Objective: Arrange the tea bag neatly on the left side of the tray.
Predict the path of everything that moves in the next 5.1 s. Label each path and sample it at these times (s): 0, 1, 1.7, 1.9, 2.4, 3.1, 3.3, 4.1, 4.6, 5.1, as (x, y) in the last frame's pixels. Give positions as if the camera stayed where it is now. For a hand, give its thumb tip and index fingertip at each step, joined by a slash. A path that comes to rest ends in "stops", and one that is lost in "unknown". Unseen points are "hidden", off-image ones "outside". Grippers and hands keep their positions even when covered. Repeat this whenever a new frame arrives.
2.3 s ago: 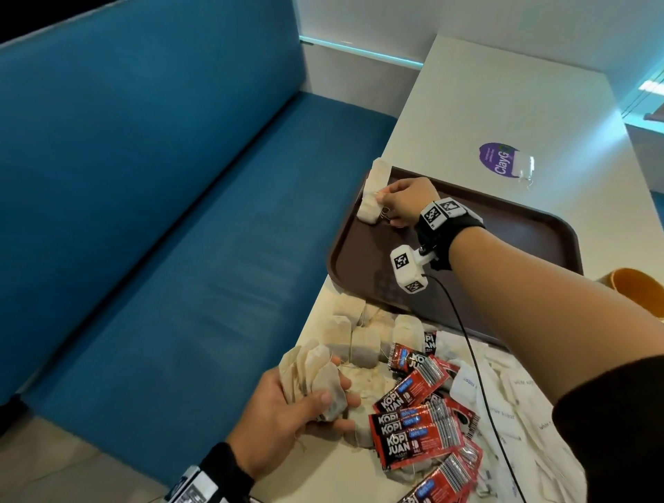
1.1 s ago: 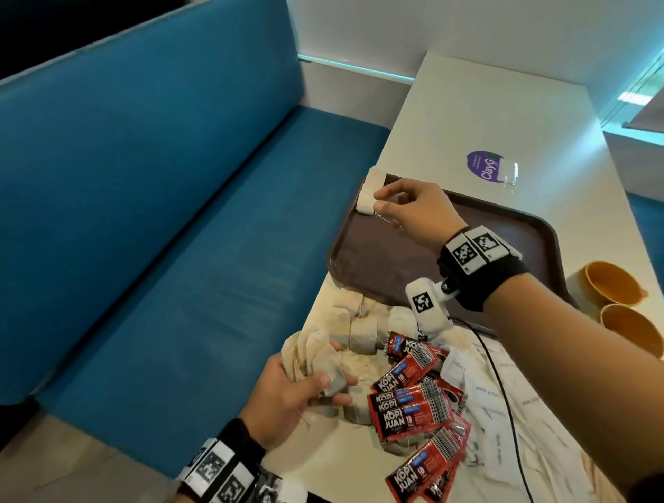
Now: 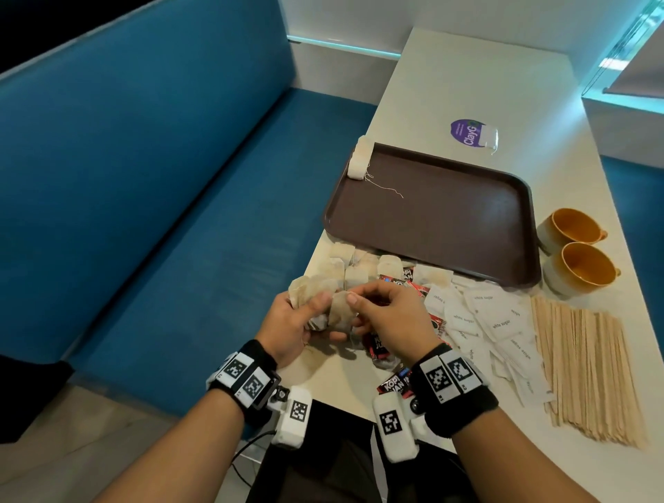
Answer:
white tea bag: (340, 311) (370, 184) (354, 176) stops
white tea bag: hidden hidden hidden hidden hidden hidden (331, 301) (341, 302) (361, 254) (370, 161)
left hand: (329, 293)/(338, 290) (330, 298)/(337, 290) (332, 296)/(337, 291) (332, 295)/(337, 290) (333, 301)/(338, 289) (327, 308)/(339, 288) (334, 310)/(338, 295) (342, 317)/(340, 296) (325, 312)/(334, 287) (323, 294)/(334, 287)
right hand: (351, 296)/(350, 298) (377, 175)/(377, 177) (356, 160)/(367, 154) (352, 180)/(356, 172) (353, 173)/(359, 165) (344, 313)/(347, 286) (339, 316)/(350, 282) (351, 290)/(353, 295) (372, 247)/(371, 251) (377, 152)/(377, 157)

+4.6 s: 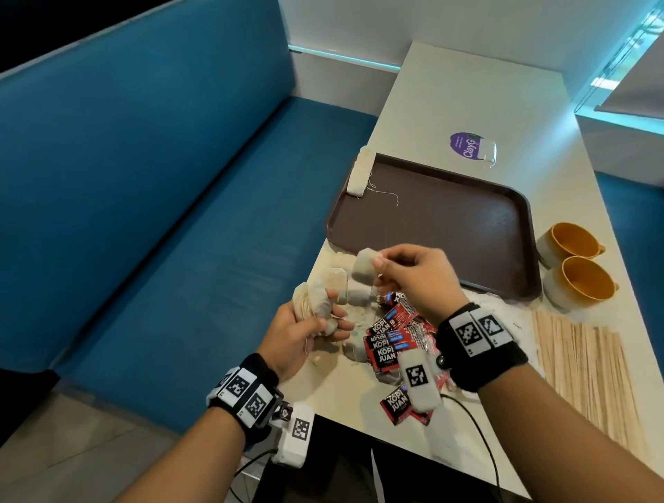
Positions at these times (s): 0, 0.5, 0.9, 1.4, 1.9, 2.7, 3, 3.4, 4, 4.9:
white tea bag: (365, 267) (375, 173) (350, 200) (352, 194) (353, 191) (354, 191) (354, 191) (354, 191) (354, 191) hidden
white tea bag: hidden hidden hidden hidden hidden (343, 307) (351, 316) (393, 268) (388, 194) (350, 198)
left hand: (327, 324)/(337, 299) (326, 306)/(337, 299) (331, 304)/(334, 307) (330, 308)/(333, 311) (328, 309)/(332, 310) (339, 318)/(341, 309) (338, 317)/(340, 314) (330, 326)/(330, 296) (332, 324)/(321, 302) (333, 319)/(319, 306)
right hand: (377, 259)/(376, 263) (382, 165)/(382, 169) (357, 188)/(359, 191) (351, 190)/(361, 180) (348, 195)/(357, 180) (350, 307)/(350, 296) (356, 303)/(352, 300) (407, 265)/(402, 256) (393, 191)/(395, 192) (351, 185)/(360, 181)

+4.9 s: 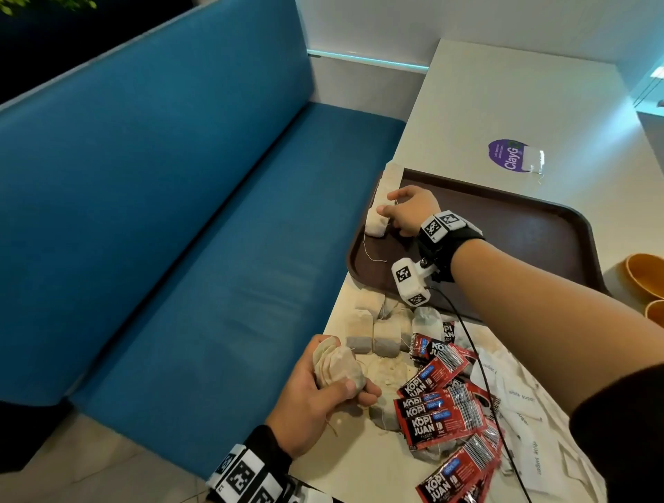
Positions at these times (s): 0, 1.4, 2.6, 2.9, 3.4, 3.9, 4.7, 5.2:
bunch of tea bags: (337, 368) (330, 365) (335, 360) (337, 364) (336, 363) (335, 363) (325, 359) (328, 371)
white tea bag: hidden (367, 371) (417, 222) (379, 253) (373, 233) (371, 232) (377, 238) (377, 238)
left hand: (358, 381)/(341, 358) (365, 377)/(362, 359) (350, 385)/(350, 343) (353, 384)/(352, 346) (353, 382)/(352, 345) (353, 381)/(350, 344) (356, 376)/(352, 369) (368, 388)/(370, 375)
right hand: (377, 208)/(386, 202) (394, 368)/(397, 345) (423, 219)/(425, 220) (383, 238)/(388, 240) (374, 219)/(378, 218) (362, 240)/(373, 230) (372, 323)/(372, 301) (372, 371)/(374, 356)

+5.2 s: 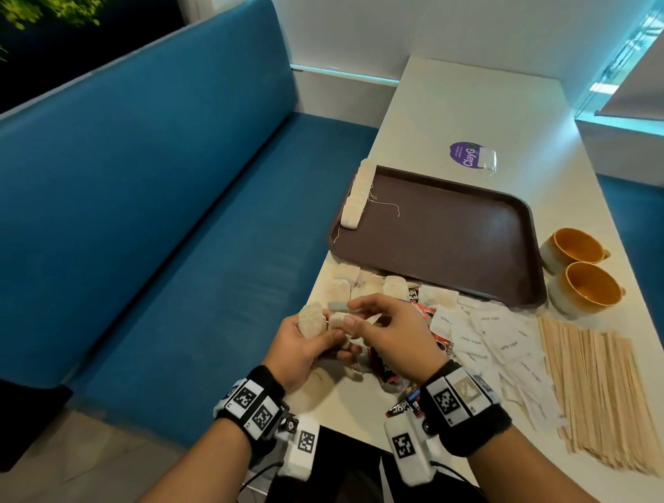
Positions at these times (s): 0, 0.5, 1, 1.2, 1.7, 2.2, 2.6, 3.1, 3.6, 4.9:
bunch of tea bags: (312, 320) (311, 320) (317, 319) (319, 324) (334, 326) (330, 320) (329, 316) (329, 315) (328, 315) (324, 314)
white tea bag: (338, 322) (346, 326) (377, 251) (374, 220) (346, 227) (346, 225) (346, 223) (349, 222) (349, 222) hidden
white tea bag: hidden hidden hidden hidden hidden hidden hidden hidden (347, 317) (346, 235)
left hand: (345, 332)/(347, 323) (342, 327)/(345, 323) (326, 343)/(326, 307) (325, 336)/(329, 314) (341, 326)/(336, 327) (335, 321)/(334, 313) (335, 319)/(337, 311) (338, 330)/(339, 308) (336, 328)/(340, 313) (332, 320)/(336, 312)
right hand: (347, 316)/(349, 306) (351, 315)/(351, 317) (387, 245)/(388, 246) (380, 211)/(382, 215) (351, 214)/(354, 218) (343, 225)/(351, 218) (341, 232)/(349, 222) (348, 280)/(350, 272) (349, 309)/(349, 315) (350, 223)/(353, 227)

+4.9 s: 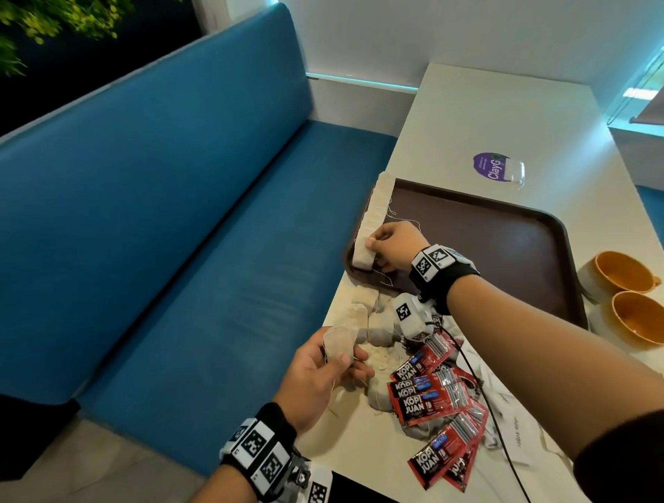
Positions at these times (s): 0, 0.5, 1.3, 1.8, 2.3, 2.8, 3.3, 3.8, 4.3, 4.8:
white tea bag: hidden hidden hidden (361, 353) (394, 257) (363, 261) stops
white tea bag: hidden hidden hidden hidden (351, 342) (350, 341) (351, 341) (349, 343) (360, 359) (408, 333)
left hand: (348, 352)/(352, 342) (343, 355)/(352, 342) (349, 352)/(353, 335) (354, 355)/(355, 344) (345, 349)/(348, 342) (347, 349)/(350, 343) (349, 351)/(348, 348) (346, 349)/(346, 347) (356, 363)/(353, 358) (348, 347)/(349, 351)
right hand: (367, 242)/(371, 246) (358, 258)/(367, 247) (356, 315)/(358, 305) (370, 345)/(369, 346) (406, 251)/(406, 254) (367, 251)/(371, 255) (361, 267)/(365, 258) (365, 253)/(368, 251) (357, 349)/(360, 338) (409, 324)/(408, 326)

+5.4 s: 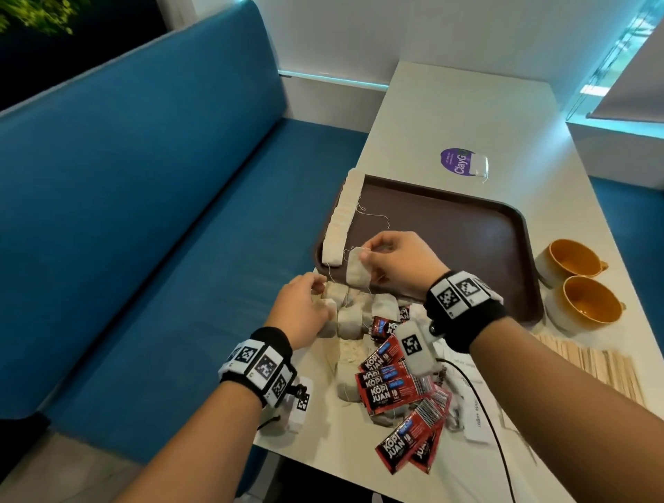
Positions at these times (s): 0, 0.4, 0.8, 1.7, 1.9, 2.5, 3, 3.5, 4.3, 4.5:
white tea bag: (358, 269) (335, 258) (333, 258) (331, 261) (331, 261) (331, 261) (331, 261) hidden hidden hidden
small stack of tea bags: (327, 316) (322, 306) (308, 303) (294, 355) (295, 358) (305, 351) (300, 347) (295, 350) stops
white tea bag: (350, 322) (350, 322) (350, 322) (349, 332) (348, 329) (324, 351) (335, 310) (335, 263) (331, 260) (329, 259)
left hand: (329, 304)/(328, 282) (331, 310)/(321, 309) (324, 301)/(316, 304) (303, 369)/(311, 351) (300, 360)/(309, 352) (324, 364)/(327, 342) (313, 348)/(318, 338) (307, 360)/(310, 350) stops
right hand: (362, 252)/(364, 256) (338, 245)/(342, 250) (335, 261)/(338, 253) (343, 340)/(346, 322) (346, 332)/(346, 327) (339, 359)/(326, 342) (342, 311)/(348, 311) (336, 253)/(343, 254) (329, 263)/(336, 262) (332, 264)/(335, 264)

